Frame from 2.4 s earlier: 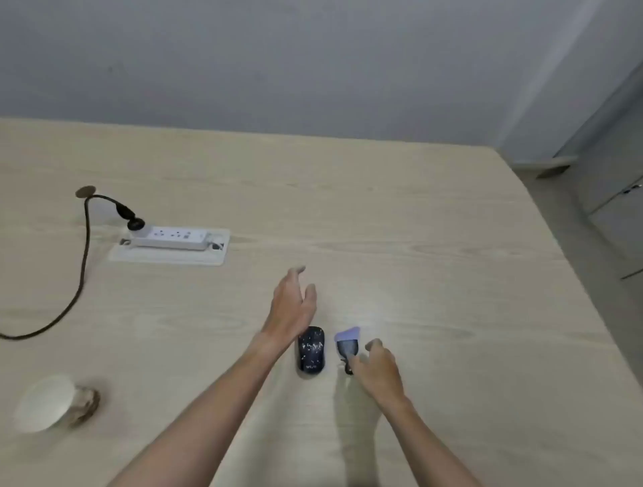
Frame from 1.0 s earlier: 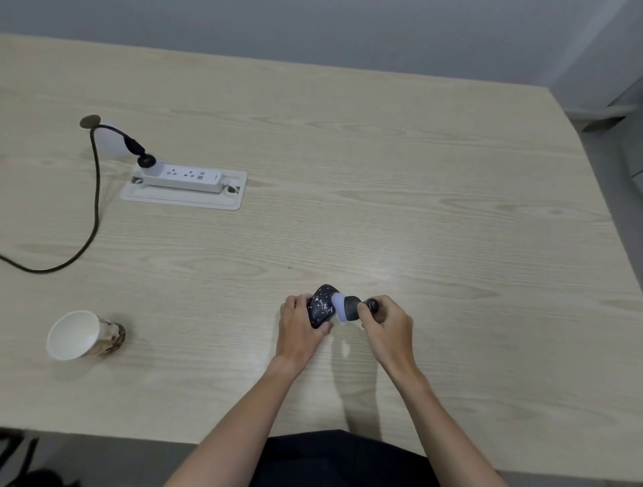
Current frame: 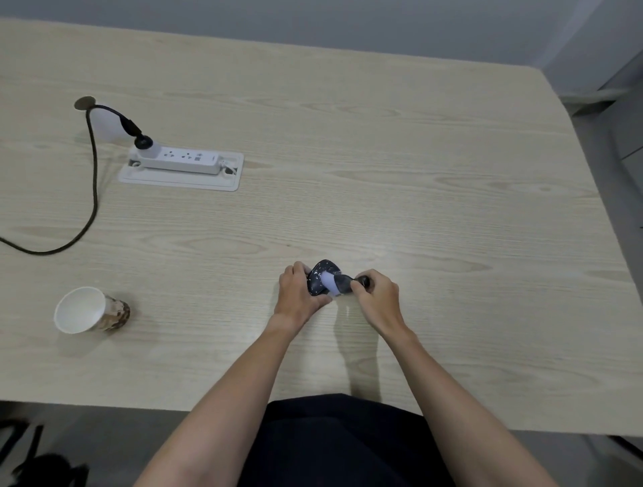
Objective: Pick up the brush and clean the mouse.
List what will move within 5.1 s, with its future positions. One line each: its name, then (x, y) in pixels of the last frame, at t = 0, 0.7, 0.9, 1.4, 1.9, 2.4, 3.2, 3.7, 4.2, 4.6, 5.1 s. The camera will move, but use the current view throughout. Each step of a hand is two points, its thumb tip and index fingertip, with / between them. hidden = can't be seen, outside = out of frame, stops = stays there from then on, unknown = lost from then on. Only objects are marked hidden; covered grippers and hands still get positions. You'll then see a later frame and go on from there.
black computer mouse: (320, 277) (322, 276) (321, 280) (321, 283) (321, 282) (321, 282) (313, 284) (309, 283) (313, 279) (311, 277) (311, 268)
black brush with lavender bristles: (343, 283) (338, 282) (351, 276) (349, 272) (340, 265) (343, 258) (319, 277) (311, 274) (322, 258) (319, 261) (341, 252)
left hand: (331, 298)/(310, 277) (329, 298)/(311, 275) (324, 299)/(312, 276) (321, 302)/(314, 275) (320, 302)/(315, 275) (319, 306)/(309, 277) (318, 303)/(306, 279) (321, 298)/(305, 281) (317, 301)/(300, 275) (315, 296)/(299, 272) (314, 282)/(303, 277)
right hand: (356, 285)/(355, 287) (353, 280)/(353, 283) (362, 276)/(362, 280) (359, 271)/(358, 278) (353, 262)/(353, 267) (348, 255)/(349, 257) (329, 274)/(333, 277) (321, 271)/(324, 275) (328, 255)/(334, 262) (330, 255)/(335, 261) (350, 251)/(353, 257)

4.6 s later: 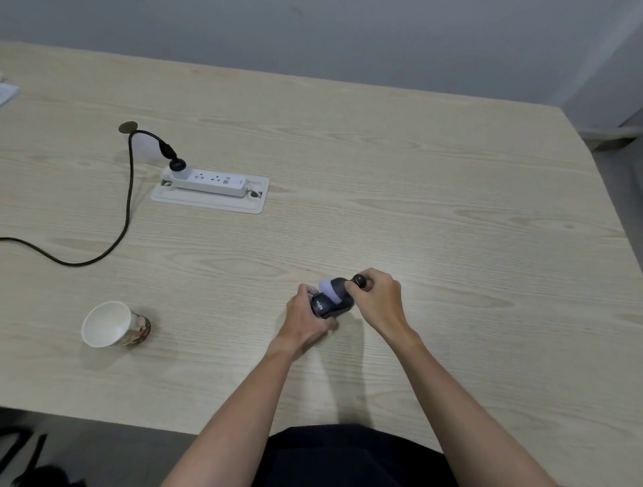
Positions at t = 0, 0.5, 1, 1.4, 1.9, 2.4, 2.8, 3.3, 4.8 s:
black computer mouse: (331, 304) (331, 295) (329, 295) (331, 293) (333, 307) (338, 316) (340, 317) (340, 316) (336, 311)
black brush with lavender bristles: (340, 288) (363, 281) (361, 280) (368, 279) (353, 294) (374, 298) (358, 294) (368, 296) (360, 311)
left hand: (334, 323)/(319, 298) (334, 309)/(322, 304) (331, 303)/(322, 306) (331, 300)/(321, 310) (339, 325)/(322, 311) (334, 337)/(323, 313) (332, 335)/(326, 309) (332, 336)/(327, 309) (335, 330)/(324, 306)
right hand: (352, 284)/(356, 290) (372, 280)/(375, 287) (369, 279)/(372, 284) (375, 280)/(378, 284) (364, 288)/(370, 296) (384, 297)/(388, 305) (369, 292)/(374, 298) (377, 293)/(385, 304) (372, 308)/(376, 313)

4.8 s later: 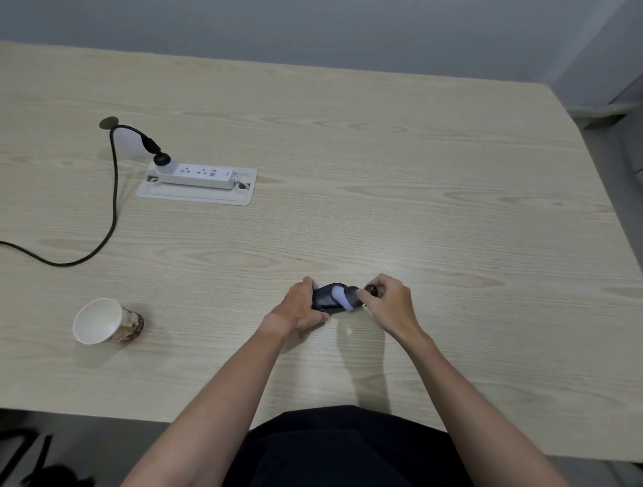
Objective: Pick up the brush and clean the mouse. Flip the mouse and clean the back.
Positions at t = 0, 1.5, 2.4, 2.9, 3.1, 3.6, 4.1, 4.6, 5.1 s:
black brush with lavender bristles: (352, 296) (337, 281) (348, 280) (342, 288) (357, 291) (354, 278) (350, 287) (356, 280) (338, 292)
left hand: (328, 317)/(317, 294) (319, 317)/(320, 292) (329, 295)/(318, 281) (324, 299)/(326, 281) (341, 305)/(323, 281) (335, 305)/(311, 282) (338, 303)/(314, 281) (324, 288)/(319, 287) (314, 294)/(323, 292)
right hand: (363, 293)/(367, 297) (341, 275)/(350, 284) (356, 280)/(358, 283) (353, 290)/(352, 286) (368, 291)/(367, 285) (366, 282)/(363, 281) (364, 287)/(358, 285) (365, 278)/(366, 286) (350, 289)/(351, 297)

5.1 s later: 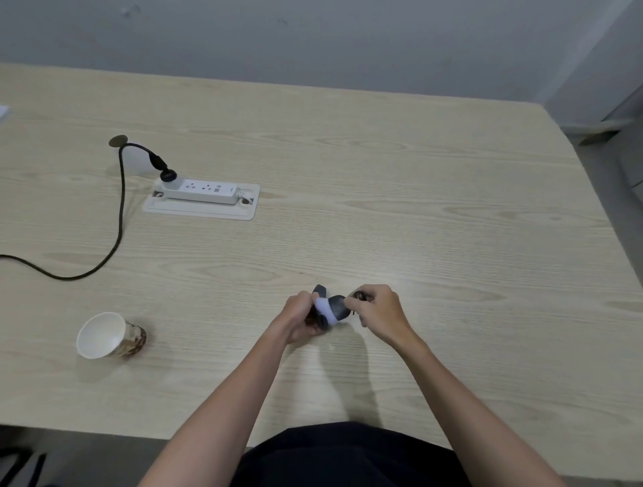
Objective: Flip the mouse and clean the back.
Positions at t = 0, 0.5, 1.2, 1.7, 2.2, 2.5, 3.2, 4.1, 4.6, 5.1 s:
black computer mouse: (320, 307) (321, 307) (333, 308) (334, 315) (327, 315) (322, 316) (316, 299) (320, 298) stops
black brush with lavender bristles: (340, 306) (357, 310) (356, 298) (356, 296) (346, 305) (349, 300) (350, 301) (338, 297) (348, 282) (326, 285)
left hand: (315, 307)/(325, 306) (315, 302)/(323, 305) (338, 315)/(321, 290) (338, 328)/(326, 297) (327, 327)/(323, 300) (313, 327)/(326, 300) (300, 300)/(302, 285) (330, 315)/(312, 286) (327, 320)/(313, 301) (328, 323)/(316, 307)
right hand: (352, 303)/(352, 311) (365, 309)/(369, 317) (364, 294)/(365, 299) (364, 295)/(365, 298) (355, 301)/(356, 303) (358, 296)/(359, 300) (358, 297)/(360, 302) (348, 291)/(348, 295) (356, 277)/(360, 285) (332, 277)/(335, 281)

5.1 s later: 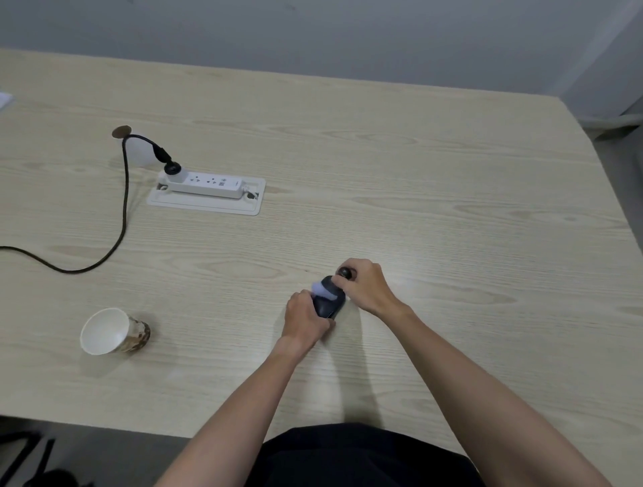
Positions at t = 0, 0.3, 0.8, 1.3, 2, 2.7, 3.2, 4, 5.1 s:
black brush with lavender bristles: (332, 285) (334, 282) (357, 287) (349, 278) (358, 289) (356, 292) (340, 294) (342, 298) (349, 284)
left hand: (333, 324)/(321, 307) (335, 326)/(320, 309) (333, 326)/(318, 318) (336, 327)/(319, 322) (334, 327)/(318, 322) (330, 317)/(314, 321) (326, 308)/(302, 313) (328, 310)/(314, 316) (326, 334)/(314, 309)
right hand: (338, 277)/(341, 281) (341, 274)/(345, 281) (363, 283)/(367, 291) (354, 275)/(357, 281) (367, 286)/(368, 291) (363, 290)/(364, 296) (349, 290)/(349, 294) (352, 295)/(353, 298) (352, 279)/(356, 285)

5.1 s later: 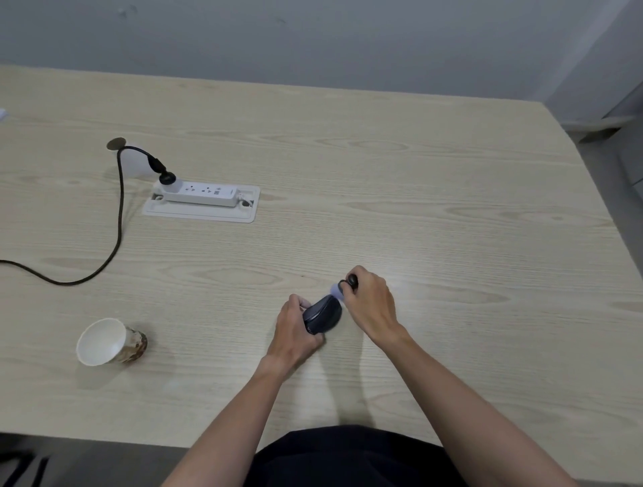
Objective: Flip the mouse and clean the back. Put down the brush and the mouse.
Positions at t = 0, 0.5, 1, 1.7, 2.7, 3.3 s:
black computer mouse: (321, 315) (319, 316) (321, 313) (316, 311) (313, 304) (316, 303)
black brush with lavender bristles: (344, 287) (336, 285) (333, 279) (343, 292) (358, 309) (361, 308)
left hand: (322, 338)/(310, 313) (316, 339)/(306, 320) (328, 328)/(317, 307) (320, 320)/(311, 309) (325, 306)/(303, 303) (324, 312)/(307, 302)
right hand: (347, 282)/(351, 288) (339, 278)/(344, 284) (338, 277)/(342, 284) (357, 295)/(351, 294) (362, 318)/(369, 330) (363, 313)/(369, 328)

